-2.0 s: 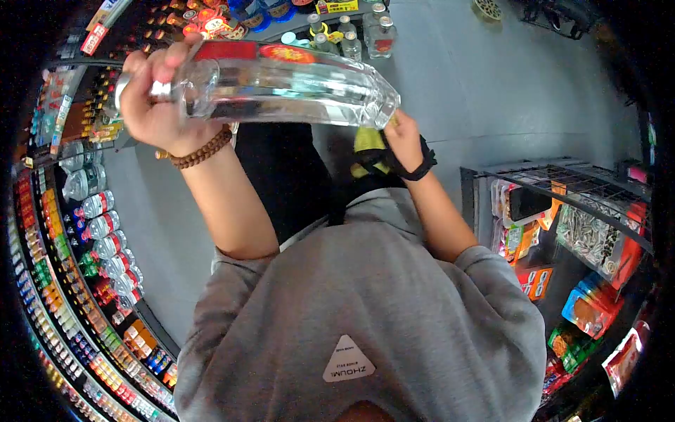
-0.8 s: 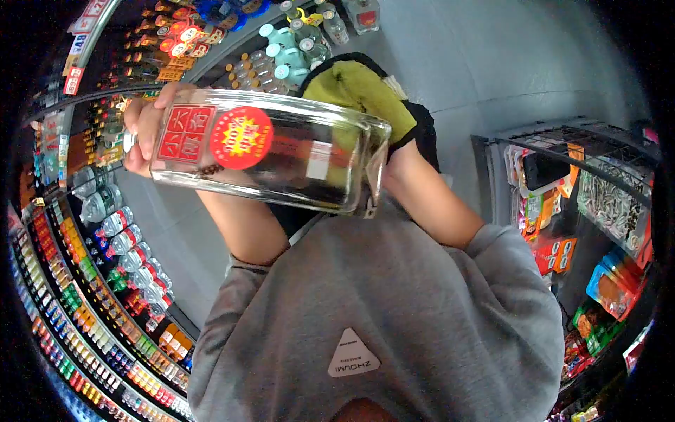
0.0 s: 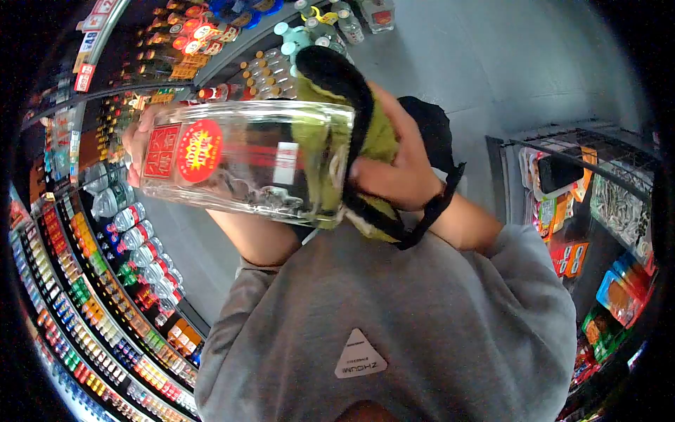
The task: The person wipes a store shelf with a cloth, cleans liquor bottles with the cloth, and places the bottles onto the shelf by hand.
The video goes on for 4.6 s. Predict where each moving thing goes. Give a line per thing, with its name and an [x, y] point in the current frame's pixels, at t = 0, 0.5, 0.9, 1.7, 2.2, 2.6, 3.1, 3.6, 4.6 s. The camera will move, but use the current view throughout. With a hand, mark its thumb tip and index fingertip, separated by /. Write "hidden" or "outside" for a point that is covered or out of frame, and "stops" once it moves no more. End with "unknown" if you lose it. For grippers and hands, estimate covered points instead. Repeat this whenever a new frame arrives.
clear glass liquor bottle with red label: [237, 158] [234, 148] [200, 169] [166, 197] [172, 139] [193, 104] [193, 122] [198, 151] [195, 132]
green and dark grey cleaning cloth: [353, 142] [391, 82] [425, 59] [418, 40] [415, 50] [428, 27] outside [405, 3] outside
left hand: [132, 182]/[133, 167] [137, 186]/[131, 171] [148, 196]/[140, 183] [141, 209]/[134, 198] [143, 158]/[135, 149] [160, 122]/[151, 115] [165, 136]/[158, 130] [178, 160]/[168, 155] [171, 147]/[162, 142]
right hand: [343, 171]/[341, 80] [375, 81]/[370, 73] [396, 39]/[397, 27] [409, 35]/[415, 26] [417, 37]/[424, 31] outside outside outside outside

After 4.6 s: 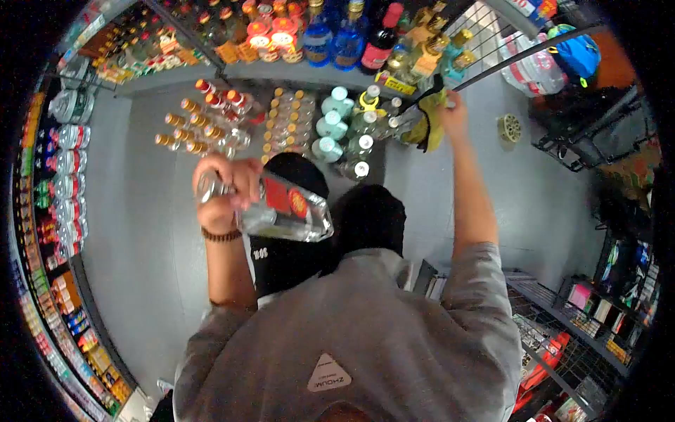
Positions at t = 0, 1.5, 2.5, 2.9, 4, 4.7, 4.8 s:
clear glass liquor bottle with red label: [274, 206] outside hidden hidden hidden hidden hidden
left hand: [236, 197]/[225, 180] [426, 80]/outside unknown
right hand: [439, 102]/[446, 90] [451, 93]/outside unknown

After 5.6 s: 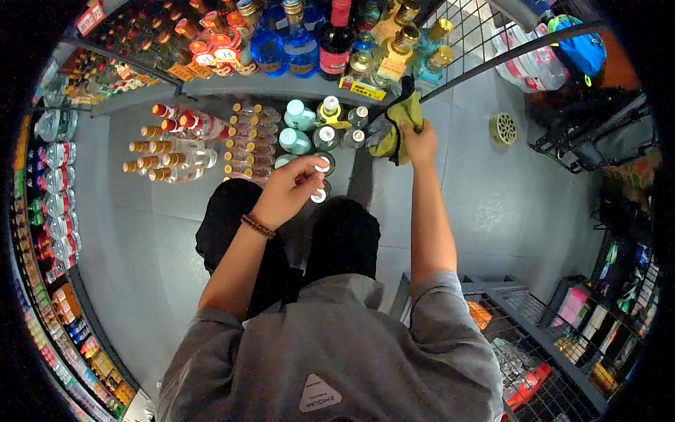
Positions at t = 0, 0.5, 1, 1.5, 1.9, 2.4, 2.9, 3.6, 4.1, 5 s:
green and dark grey cleaning cloth: [397, 127] [414, 183] [316, 291] [241, 338] [241, 342] [275, 370] [243, 361] [280, 327] [380, 312] [444, 259]
left hand: [320, 179]/[325, 167] [360, 207]/[363, 190] [327, 261]/[332, 237] [276, 305]/[287, 279] [232, 283]/[240, 259] [226, 218]/[223, 206] [265, 223]/[295, 234] [294, 270]/[317, 251] [350, 255]/[353, 240] [405, 148]/[401, 130]
right hand: [404, 122]/[417, 119] [448, 190]/[443, 176] [371, 259]/[350, 234] [284, 309]/[301, 295] [379, 307]/[378, 290] [403, 398]/[410, 376] [271, 375]/[268, 365] [375, 269]/[350, 264] [364, 280]/[371, 263] [440, 248]/[441, 234]

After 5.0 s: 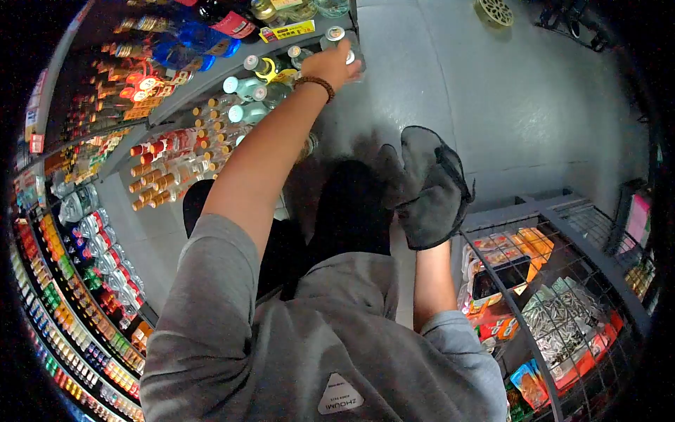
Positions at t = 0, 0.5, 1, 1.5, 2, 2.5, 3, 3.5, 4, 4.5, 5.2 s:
green and dark grey cleaning cloth: [427, 188] [439, 175] [260, 215] [257, 258] [248, 348] [272, 314] [241, 298] [233, 283] [274, 324] [178, 313] [314, 331]
clear glass liquor bottle with red label: [350, 65] [356, 145] [331, 272] [288, 329] [269, 361] [259, 315] [244, 262] [291, 321] [215, 255] [229, 243] [191, 238]
left hand: [358, 65]/[344, 49] [363, 147]/[344, 126] [320, 306]/[304, 293] [251, 375]/[246, 375] [232, 400]/[234, 405] [208, 331]/[199, 286] [271, 319]/[230, 271] [258, 360]/[266, 311] [185, 288]/[210, 268] [227, 280]/[217, 253] [163, 271]/[190, 244]
right hand: [429, 172]/[430, 151] [449, 204]/[443, 142] [308, 291]/[309, 249] [291, 326]/[268, 278] [265, 331]/[225, 267] [273, 311]/[254, 251] [230, 296]/[231, 248] [260, 317]/[248, 274] [273, 337]/[250, 283] [204, 342]/[180, 309] [362, 338]/[305, 324]

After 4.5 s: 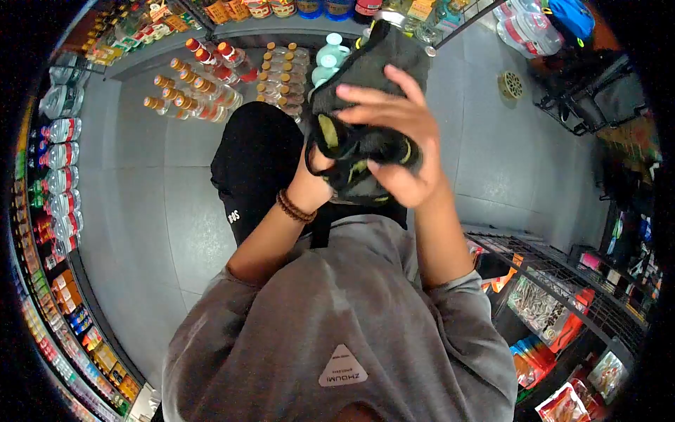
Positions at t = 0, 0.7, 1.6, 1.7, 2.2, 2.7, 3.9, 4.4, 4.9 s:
green and dark grey cleaning cloth: [367, 116] [453, 205] [390, 189] [409, 176] [389, 173] [404, 162] [397, 182] [385, 146] [375, 169]
clear glass liquor bottle with red label: [364, 121] [334, 95] [312, 99] [317, 104] [339, 111] [345, 120] [313, 99] [328, 97] [335, 101]
left hand: [361, 147]/[362, 119] [300, 95]/[340, 95] [264, 90]/[328, 83] [277, 96]/[339, 96] [302, 101]/[341, 101] [287, 107]/[354, 107] [277, 96]/[327, 99] [314, 108]/[332, 101] [351, 131]/[320, 82]
right hand: [374, 170]/[350, 122] [504, 194]/[475, 175] [400, 195]/[395, 177] [422, 173]/[415, 154] [389, 192]/[385, 153] [400, 186]/[397, 151] [423, 167]/[401, 154] [346, 174]/[368, 132] [345, 182]/[377, 151]

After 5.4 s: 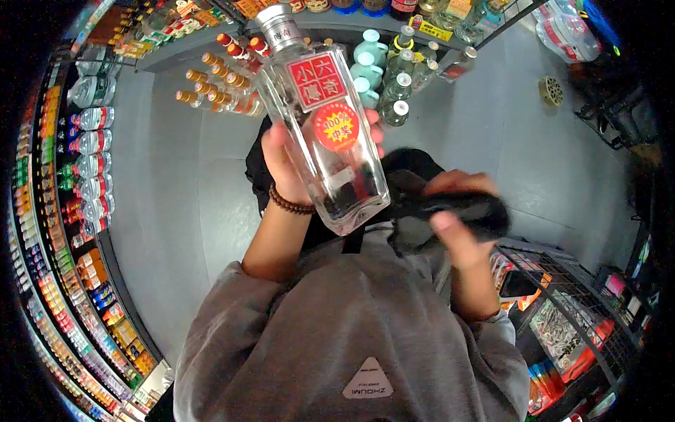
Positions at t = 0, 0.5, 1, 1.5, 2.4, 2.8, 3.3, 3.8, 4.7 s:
green and dark grey cleaning cloth: [448, 219] [463, 155] [403, 226] [425, 174] [393, 148] [463, 183] [460, 171] [381, 161] [449, 179]
clear glass liquor bottle with red label: [322, 127] [353, 134] [318, 115] [329, 116] [366, 111] [358, 130] [365, 136] [374, 127] [364, 148]
left hand: [257, 125]/[353, 93] [286, 137]/[362, 99] [251, 102]/[350, 70] [257, 112]/[354, 79] [373, 141]/[388, 116] [313, 119]/[376, 118] [316, 123]/[379, 115] [377, 148]/[376, 112] [309, 141]/[373, 113]
right hand: [432, 220]/[453, 188] [432, 184]/[433, 112] [401, 240]/[395, 211] [431, 154]/[428, 148] [378, 132]/[383, 111] [506, 156]/[497, 154] [491, 141]/[466, 133] [378, 166]/[385, 138] [473, 159]/[455, 141]

